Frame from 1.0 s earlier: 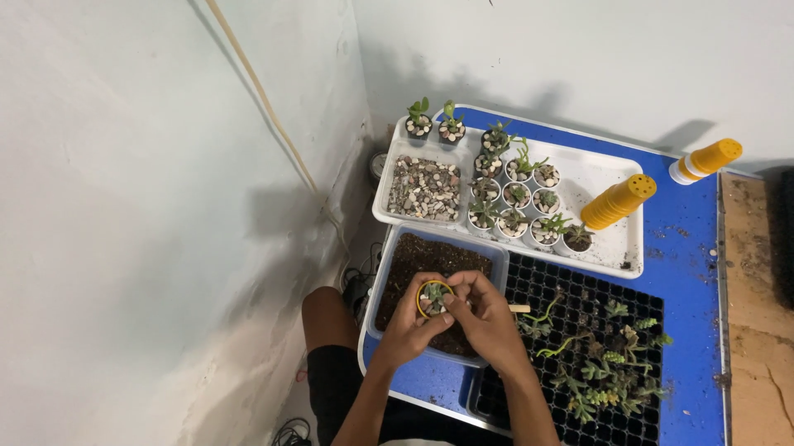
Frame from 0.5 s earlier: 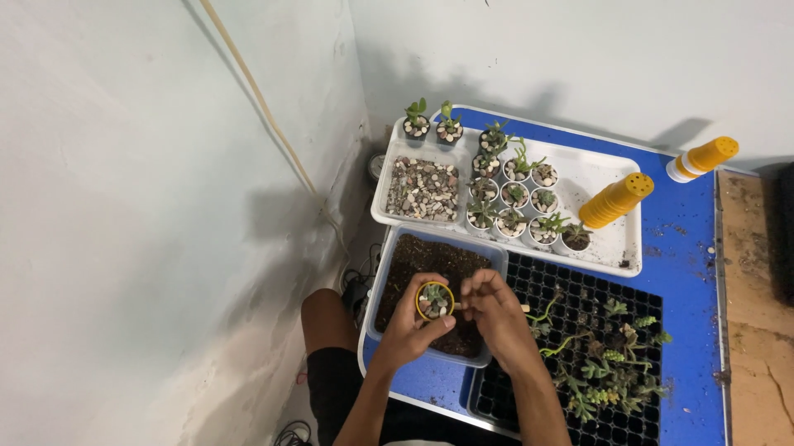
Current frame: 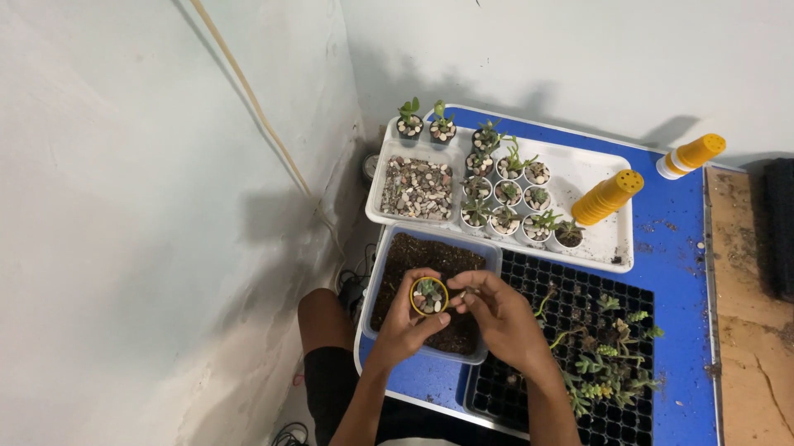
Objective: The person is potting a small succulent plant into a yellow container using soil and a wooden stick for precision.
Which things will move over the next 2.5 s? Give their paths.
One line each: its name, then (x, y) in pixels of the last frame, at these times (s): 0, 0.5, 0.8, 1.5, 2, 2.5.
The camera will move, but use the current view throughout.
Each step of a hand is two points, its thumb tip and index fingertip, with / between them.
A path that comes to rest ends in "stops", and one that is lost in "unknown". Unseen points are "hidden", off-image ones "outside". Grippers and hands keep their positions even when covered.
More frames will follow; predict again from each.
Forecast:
wooden stick: hidden hidden hidden (519, 305) (455, 306) (517, 305)
right hand: (466, 303)/(453, 288) (454, 304)/(454, 290) (447, 300)/(444, 291) (450, 297)/(449, 289) (463, 305)/(459, 290) (453, 312)/(443, 296)

